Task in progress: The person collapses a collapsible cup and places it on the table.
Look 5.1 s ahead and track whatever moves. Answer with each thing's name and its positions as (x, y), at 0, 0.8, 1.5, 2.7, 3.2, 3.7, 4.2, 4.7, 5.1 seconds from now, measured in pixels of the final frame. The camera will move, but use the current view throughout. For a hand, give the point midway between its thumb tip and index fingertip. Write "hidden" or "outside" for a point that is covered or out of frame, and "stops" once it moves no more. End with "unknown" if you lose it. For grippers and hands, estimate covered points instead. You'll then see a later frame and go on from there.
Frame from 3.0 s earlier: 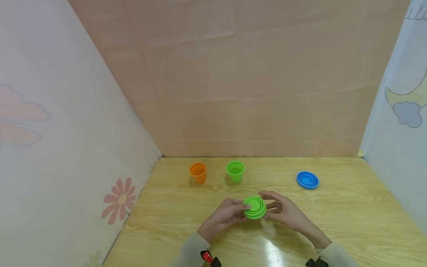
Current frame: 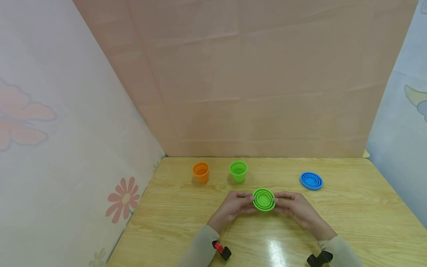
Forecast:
green collapsible cup: (264, 200) (271, 188) (272, 182) stops
left hand: (260, 200) (267, 187) (269, 181) (271, 183) (270, 182) (268, 184) (266, 188) (248, 190) (240, 184)
right hand: (277, 201) (285, 190) (286, 183) (286, 181) (287, 182) (288, 183) (285, 178) (270, 173) (259, 173)

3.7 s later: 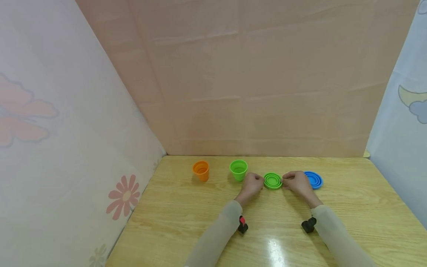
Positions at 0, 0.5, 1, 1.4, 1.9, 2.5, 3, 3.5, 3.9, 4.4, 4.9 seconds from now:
green collapsible cup: (239, 170) (239, 170) (239, 170) (239, 170) (239, 170) (238, 170) (238, 169) (239, 169) (240, 172) (246, 181) (254, 193)
left hand: (268, 183) (265, 187) (247, 189) (239, 183) (236, 176) (240, 172) (240, 171) (240, 171) (241, 174) (246, 185) (253, 195)
right hand: (287, 182) (284, 177) (269, 172) (258, 172) (250, 172) (246, 172) (247, 170) (245, 170) (248, 172) (254, 183) (263, 194)

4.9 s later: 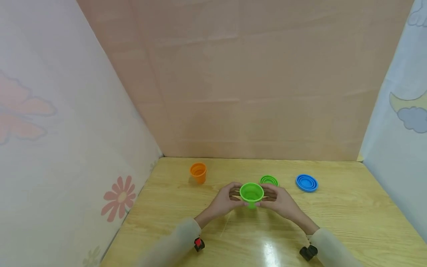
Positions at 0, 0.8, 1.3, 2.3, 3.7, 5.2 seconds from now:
green collapsible cup: (252, 195) (256, 200) (255, 198) (255, 203) stops

